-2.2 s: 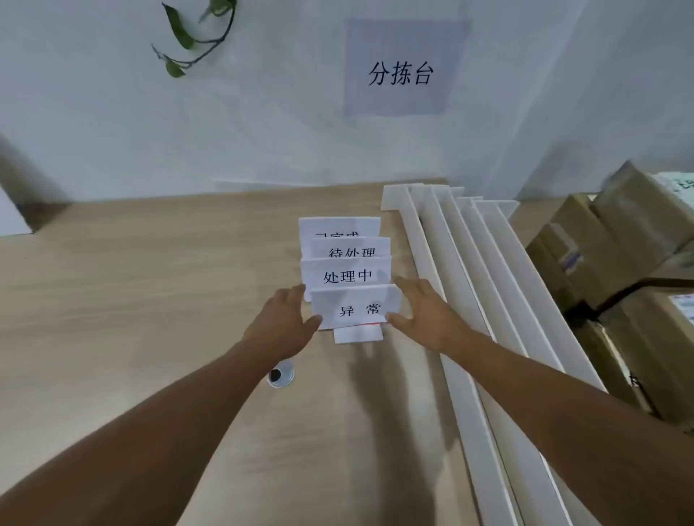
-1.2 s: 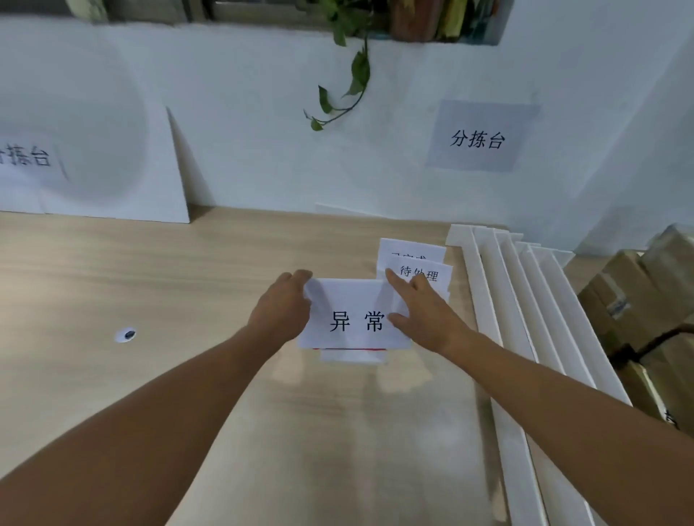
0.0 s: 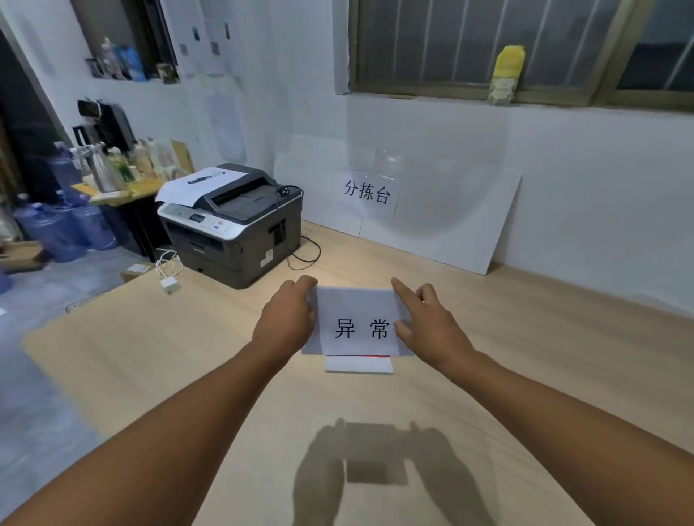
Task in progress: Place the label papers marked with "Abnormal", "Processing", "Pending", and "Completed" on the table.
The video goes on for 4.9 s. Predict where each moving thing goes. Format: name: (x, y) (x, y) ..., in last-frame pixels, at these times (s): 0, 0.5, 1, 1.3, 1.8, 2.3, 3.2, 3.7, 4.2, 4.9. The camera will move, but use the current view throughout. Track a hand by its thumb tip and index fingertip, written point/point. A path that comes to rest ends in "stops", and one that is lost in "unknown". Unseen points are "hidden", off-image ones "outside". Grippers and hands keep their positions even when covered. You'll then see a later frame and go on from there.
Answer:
white label sign 异常 (Abnormal): (359, 324) (336, 278) (344, 275) stops
left hand: (311, 301)/(313, 281) (303, 257)/(309, 238) (314, 257)/(323, 243) (317, 263)/(327, 250) (323, 262)/(328, 241) (397, 268)/(401, 248) outside outside outside outside
right hand: (398, 318)/(397, 278) (357, 275)/(361, 253) (354, 270)/(364, 254) (355, 279)/(365, 263) (358, 279)/(373, 255) (465, 309)/(486, 286) outside outside outside outside

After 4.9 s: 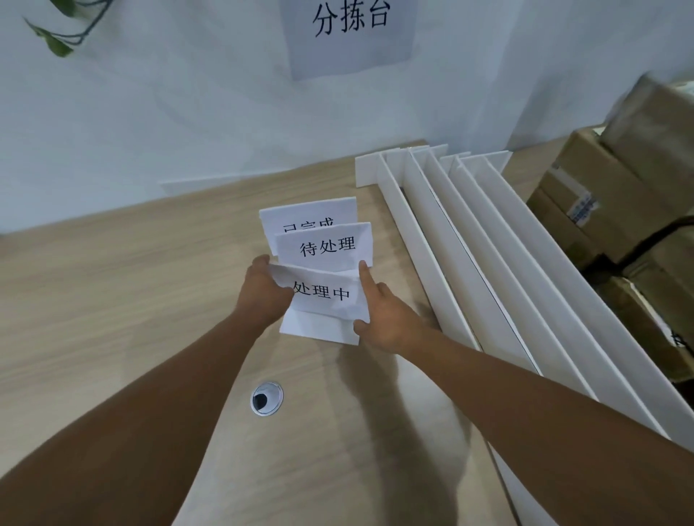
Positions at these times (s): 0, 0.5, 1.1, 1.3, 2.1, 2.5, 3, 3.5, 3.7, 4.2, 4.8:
white label sign 处理中 (Processing): (320, 294) (232, 358) outside outside outside outside outside stops
left hand: (290, 288)/(265, 255) (136, 355)/(131, 317) unknown
right hand: (353, 324)/(363, 261) (288, 358)/(284, 284) outside outside outside outside outside outside outside (340, 426)/(360, 332) (375, 255)/(376, 212)

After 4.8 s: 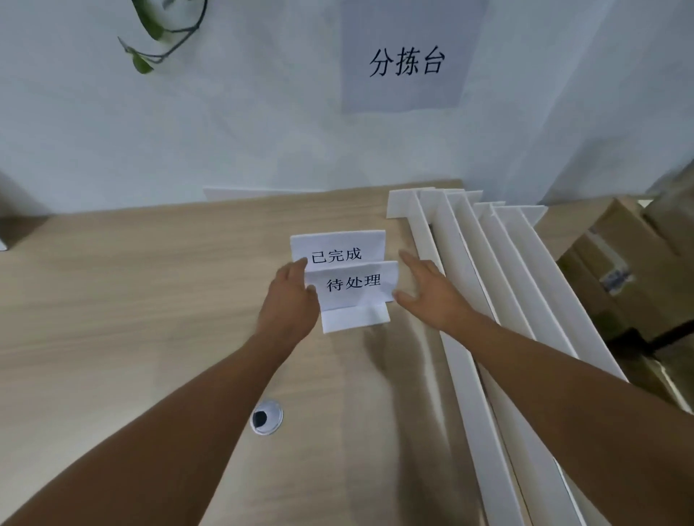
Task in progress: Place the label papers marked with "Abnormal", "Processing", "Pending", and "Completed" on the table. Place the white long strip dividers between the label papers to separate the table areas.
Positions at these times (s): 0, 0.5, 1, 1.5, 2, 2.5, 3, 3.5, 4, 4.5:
white label sign 待处理 (Pending): (352, 285) (360, 299) (268, 343) (125, 359) (129, 354) (112, 358) stops
white label sign 已完成 (Completed): (337, 253) (337, 253) (337, 253) (337, 253) (337, 253) (337, 253) (339, 261) (354, 324) stops
left hand: (306, 287)/(300, 260) (316, 300)/(311, 272) (179, 364)/(184, 319) (3, 390)/(7, 344) (49, 377)/(37, 335) (248, 292)/(238, 262) (316, 279)/(293, 245) (319, 342)/(303, 296) (324, 359)/(301, 311) outside/(442, 460)
right hand: (396, 293)/(403, 250) (390, 306)/(401, 263) (297, 366)/(305, 304) (129, 382)/(139, 318) (142, 382)/(152, 317) (351, 280)/(371, 241) (367, 260)/(375, 226) (391, 341)/(399, 293) (444, 361)/(454, 308) outside

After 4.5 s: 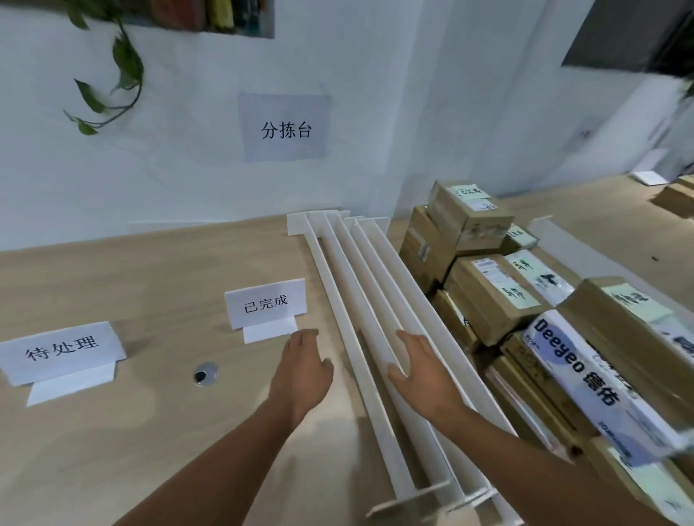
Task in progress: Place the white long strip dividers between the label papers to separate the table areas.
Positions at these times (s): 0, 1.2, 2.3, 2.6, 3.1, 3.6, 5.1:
long white strip divider: (345, 325) (236, 312) (187, 374) (183, 374) (179, 377) (175, 366) (175, 366)
long white strip divider: (373, 323) (333, 309) (340, 338) (339, 337) (340, 340) (335, 331) (335, 331)
long white strip divider: (397, 320) (397, 320) (397, 320) (397, 320) (397, 320) (397, 320) (372, 308)
left hand: (325, 356)/(313, 328) (254, 365)/(252, 368) (182, 457)/(177, 453) (178, 464)/(175, 459) (178, 460)/(162, 455) (394, 373)/(377, 355) (442, 394)/(435, 386)
right hand: (389, 363)/(396, 332) (382, 361)/(388, 369) (363, 388)/(366, 393) (360, 389)/(364, 395) (358, 378)/(368, 389) (461, 358)/(469, 356) (480, 366)/(486, 364)

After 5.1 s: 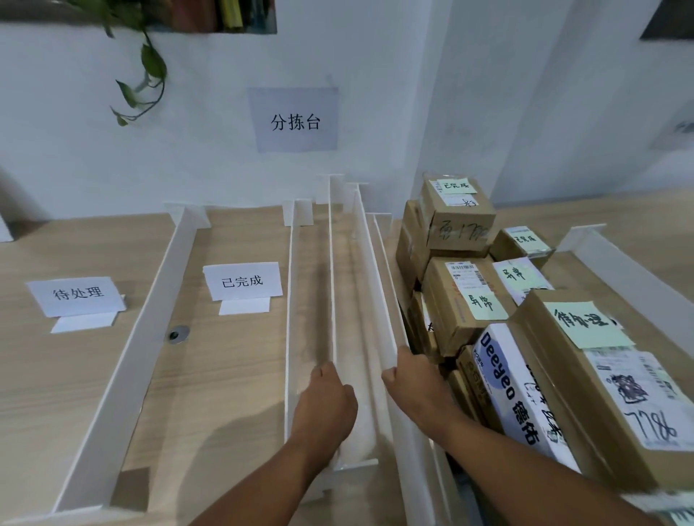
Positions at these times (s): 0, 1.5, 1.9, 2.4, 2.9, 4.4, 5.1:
long white strip divider: (333, 298) outside outside outside outside outside outside
long white strip divider: (380, 304) (146, 297) outside outside outside outside outside
left hand: (339, 387)/(337, 379) outside outside outside outside outside outside
right hand: (394, 369)/(400, 368) (81, 379)/(96, 378) outside outside outside outside outside

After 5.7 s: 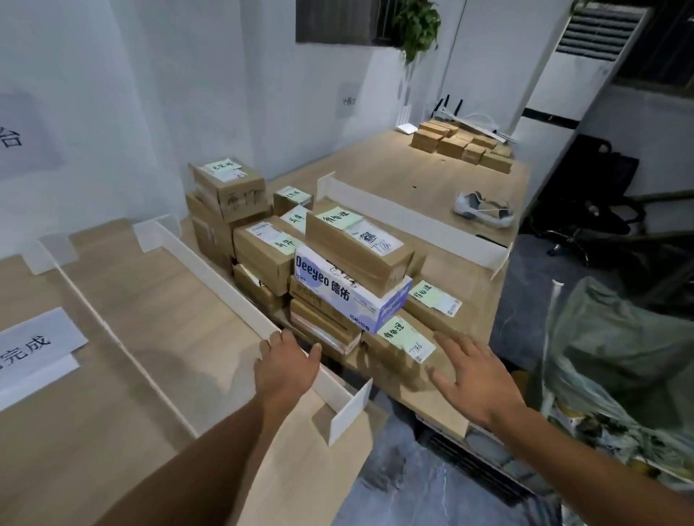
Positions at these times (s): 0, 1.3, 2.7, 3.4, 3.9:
long white strip divider: (241, 309) (145, 337) hidden hidden hidden
left hand: (316, 342)/(287, 333) (211, 436)/(193, 431) unknown
right hand: (430, 362)/(436, 330) (353, 402)/(338, 360) unknown

